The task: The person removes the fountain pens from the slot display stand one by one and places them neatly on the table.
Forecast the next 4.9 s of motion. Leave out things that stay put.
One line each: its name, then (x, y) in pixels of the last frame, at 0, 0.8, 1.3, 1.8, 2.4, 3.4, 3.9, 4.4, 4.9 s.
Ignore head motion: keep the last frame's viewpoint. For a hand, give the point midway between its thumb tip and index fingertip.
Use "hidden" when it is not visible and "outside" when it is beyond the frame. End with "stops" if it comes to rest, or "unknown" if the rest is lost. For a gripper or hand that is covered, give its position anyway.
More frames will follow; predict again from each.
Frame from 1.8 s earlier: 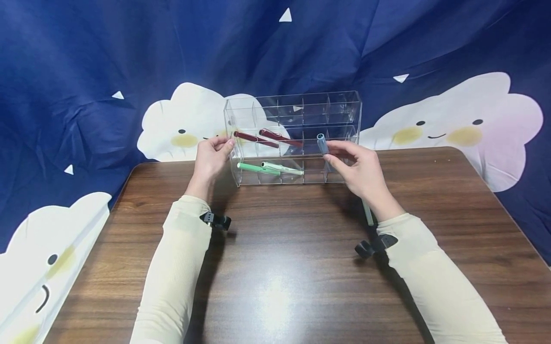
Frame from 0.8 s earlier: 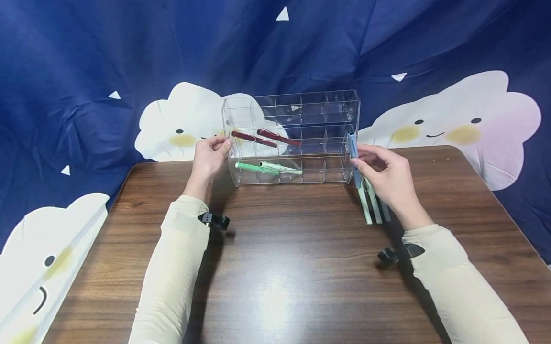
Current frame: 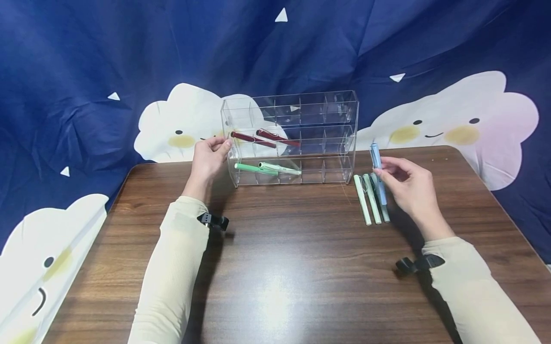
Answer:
blue fountain pen: (379, 174) (391, 189) (394, 194) stops
right hand: (383, 165) (398, 179) (398, 183) (396, 184) (400, 177) (354, 166) (331, 165) (305, 168) (293, 166)

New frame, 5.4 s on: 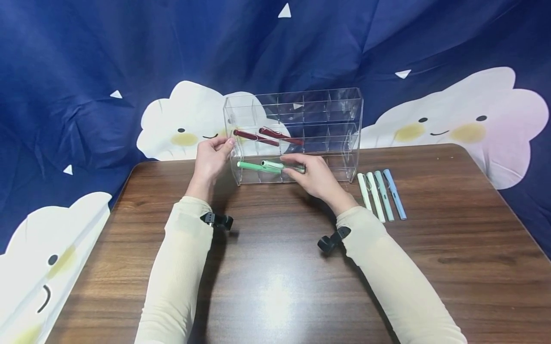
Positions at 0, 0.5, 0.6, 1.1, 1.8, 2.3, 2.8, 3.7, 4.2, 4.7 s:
pale mint fountain pen: (282, 166) (279, 167) (280, 166) (283, 164) (288, 155) (293, 151) (303, 149) (325, 152) (344, 157) (364, 161)
right hand: (289, 164) (283, 164) (282, 164) (287, 161) (293, 152) (298, 147) (307, 147) (331, 148) (349, 149) (369, 151)

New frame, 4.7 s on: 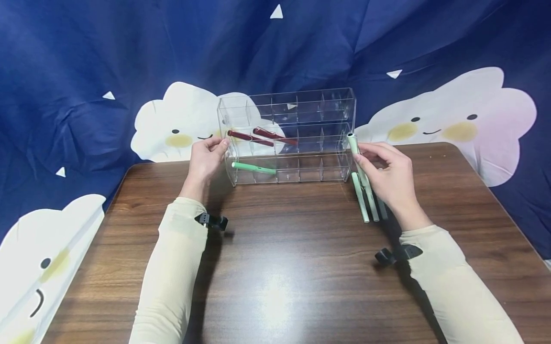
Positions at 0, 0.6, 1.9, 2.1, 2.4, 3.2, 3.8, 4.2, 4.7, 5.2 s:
pale mint fountain pen: (357, 160) (375, 168) (398, 187) (399, 188) (398, 190) (396, 191) (388, 188) stops
right hand: (362, 150) (382, 157) (405, 173) (404, 175) (402, 178) (407, 177) (404, 169) (387, 158) (368, 149) (347, 146)

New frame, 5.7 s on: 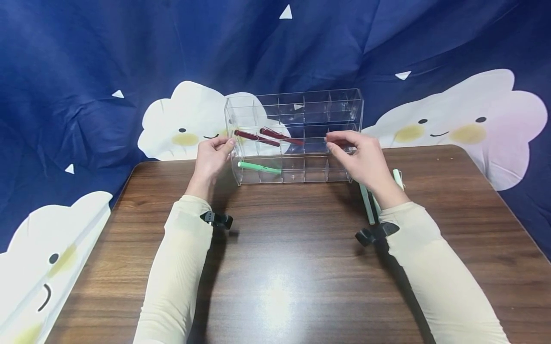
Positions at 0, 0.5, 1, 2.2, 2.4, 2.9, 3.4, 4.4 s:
red fountain pen: (282, 137) (282, 137) (282, 137) (282, 136) (281, 136) (282, 135) (286, 130) (303, 121)
right hand: (334, 140) (318, 137) (305, 133) (278, 134) (277, 134) (279, 133) (283, 127) (303, 118)

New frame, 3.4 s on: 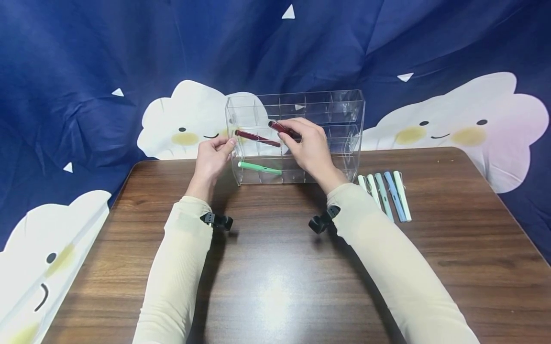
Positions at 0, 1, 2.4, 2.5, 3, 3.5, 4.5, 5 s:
red fountain pen: (287, 131) (305, 122) (348, 136) (353, 139) (368, 148) (382, 154) (412, 175) (416, 186)
right hand: (284, 127) (305, 118) (354, 131) (358, 132) (374, 138) (388, 144) (418, 161) (422, 173)

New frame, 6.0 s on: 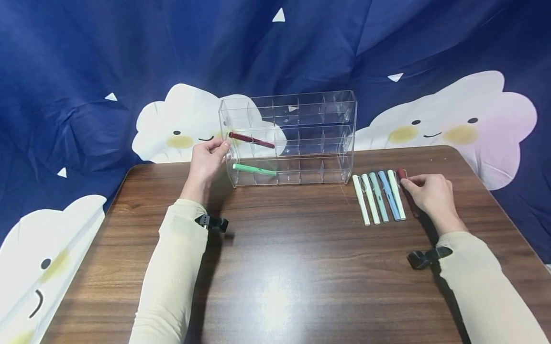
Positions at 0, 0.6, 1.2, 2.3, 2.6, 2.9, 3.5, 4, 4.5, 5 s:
right hand: (412, 179) (419, 174) (401, 170) (347, 171) (338, 168) (329, 166) (305, 168) (290, 170) (276, 168) (264, 167)

